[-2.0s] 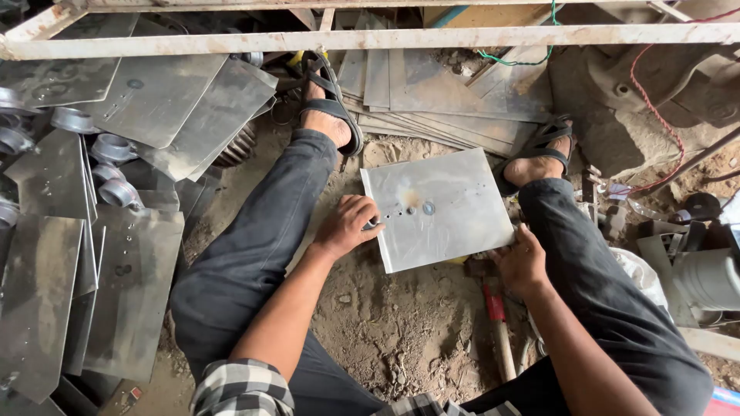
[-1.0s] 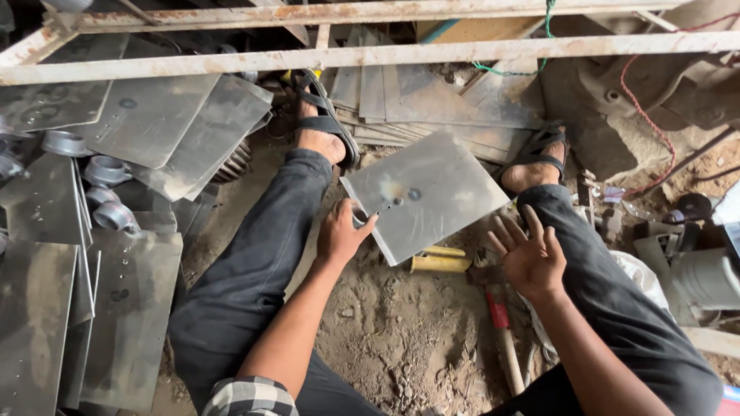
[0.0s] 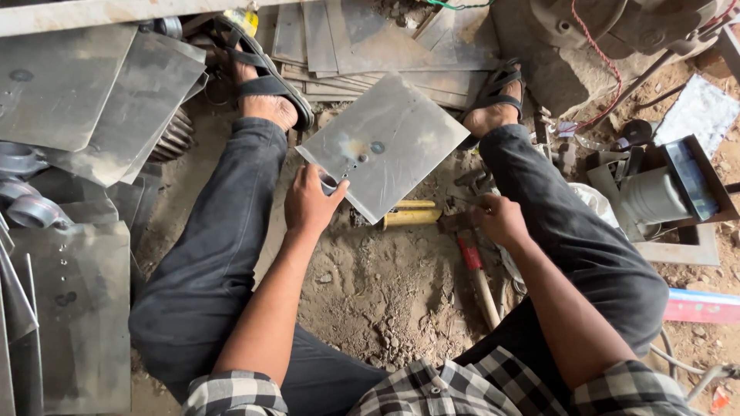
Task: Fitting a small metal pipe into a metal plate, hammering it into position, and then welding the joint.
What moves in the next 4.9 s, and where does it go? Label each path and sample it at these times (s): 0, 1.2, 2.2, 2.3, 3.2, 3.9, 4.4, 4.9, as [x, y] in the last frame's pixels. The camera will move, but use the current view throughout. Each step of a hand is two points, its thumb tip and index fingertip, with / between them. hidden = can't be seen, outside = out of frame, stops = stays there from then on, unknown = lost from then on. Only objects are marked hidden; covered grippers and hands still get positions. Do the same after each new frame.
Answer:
metal plate with pipe socket: [383, 148] [383, 145] [375, 150] [374, 151] [357, 127] [363, 123] [369, 122] [382, 128]
small metal rivet: hidden hidden hidden hidden [377, 176] [356, 170] [353, 179] hidden
left hand: [345, 183]/[321, 174] [343, 191]/[325, 176] [337, 182]/[324, 177] [331, 183]/[325, 187] [309, 180]/[316, 187] [312, 181]/[321, 188] [317, 182]/[325, 185] [330, 189]/[335, 192]
right hand: [472, 208]/[474, 202] [447, 203]/[454, 190] [457, 196]/[457, 189] [453, 197]/[452, 192] [388, 182]/[388, 175] [364, 173]/[366, 169] [357, 184]/[356, 178] [399, 175]/[365, 191]

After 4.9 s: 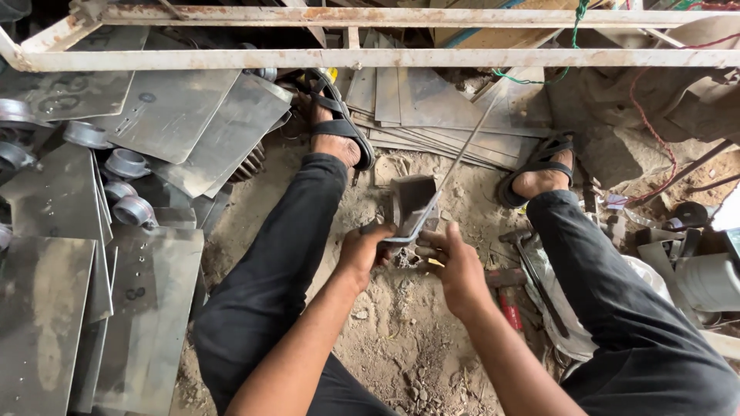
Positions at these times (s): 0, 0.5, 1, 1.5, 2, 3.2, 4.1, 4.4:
metal plate with pipe socket: [445, 179] [477, 193] [447, 183] [448, 179] [451, 181] [454, 177] stops
left hand: [389, 229]/[393, 233] [421, 237]/[408, 235] [416, 217]/[400, 208] stops
right hand: [457, 224]/[421, 235] [518, 230]/[453, 222] [491, 221]/[431, 205] [481, 220]/[422, 217] [478, 223]/[422, 222] [524, 298]/[519, 292] [524, 254]/[525, 263] [523, 259]/[520, 259]

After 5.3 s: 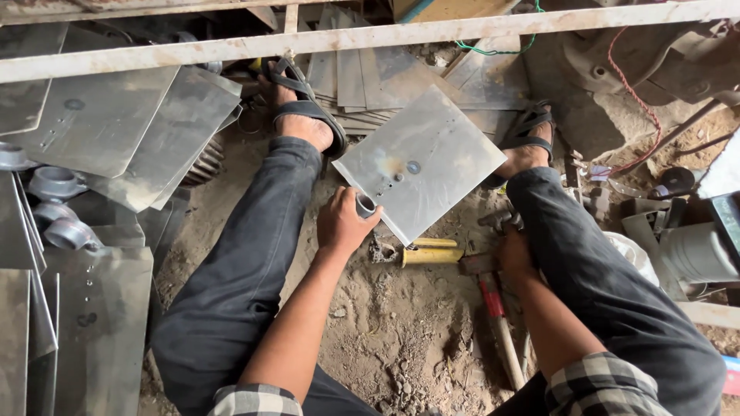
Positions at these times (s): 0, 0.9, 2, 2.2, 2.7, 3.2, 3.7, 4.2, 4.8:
small ball-peen hammer: [504, 229] [454, 238] [411, 178] [415, 184] [423, 331] [394, 333] stops
flat steel chisel: hidden hidden hidden [454, 232] [454, 232] [452, 227] [486, 231] [405, 206] [392, 187]
right hand: [504, 240]/[503, 230] [471, 212]/[478, 201] [406, 178]/[398, 170] [405, 179]/[397, 170] [437, 296]/[444, 290] [449, 244]/[456, 229] [511, 237]/[505, 234] [419, 221]/[422, 202] [405, 196]/[405, 180]

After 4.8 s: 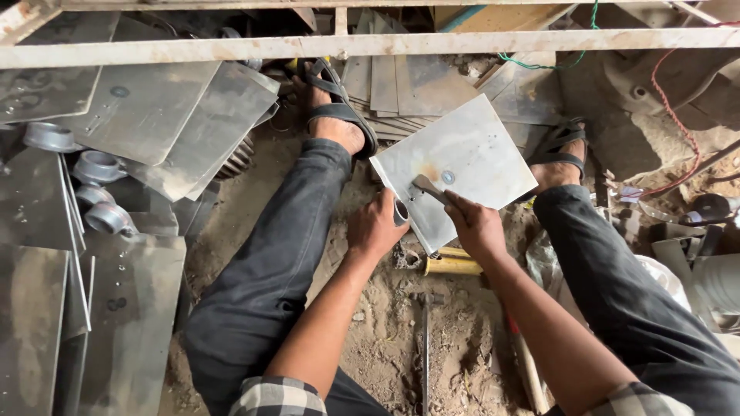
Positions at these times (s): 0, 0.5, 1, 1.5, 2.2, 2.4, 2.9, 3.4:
flat steel chisel: [441, 195] [446, 220] [448, 220] [443, 224] [435, 221] [434, 220] [444, 204] [430, 192]
right hand: [446, 204]/[447, 188] [457, 235]/[455, 216] [455, 233]/[455, 215] [452, 239]/[446, 222] [454, 226]/[447, 213] [453, 226]/[449, 211] [457, 209]/[451, 200] [428, 202]/[425, 194]

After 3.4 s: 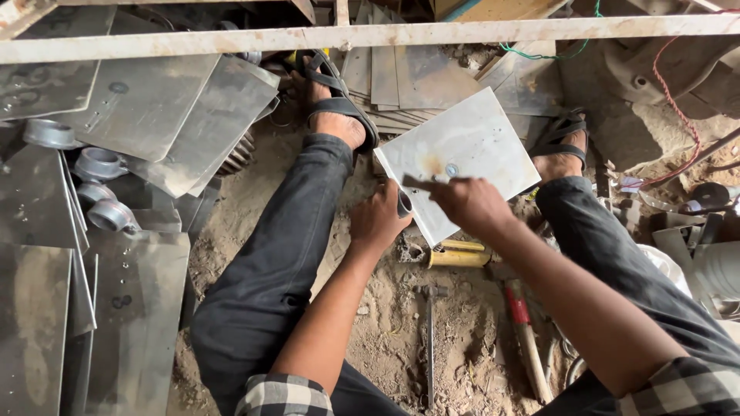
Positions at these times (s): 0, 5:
flat steel chisel: [434, 187] [459, 310]

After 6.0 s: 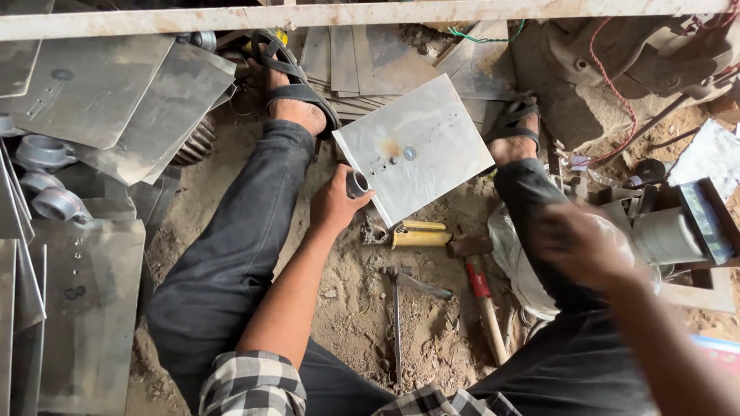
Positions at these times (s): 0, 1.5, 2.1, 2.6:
handful of dark rivets: [555, 235] [446, 270] stops
right hand: [543, 246]/[546, 232] [461, 262]/[457, 254] [447, 238]/[442, 232] [390, 170]/[390, 165]

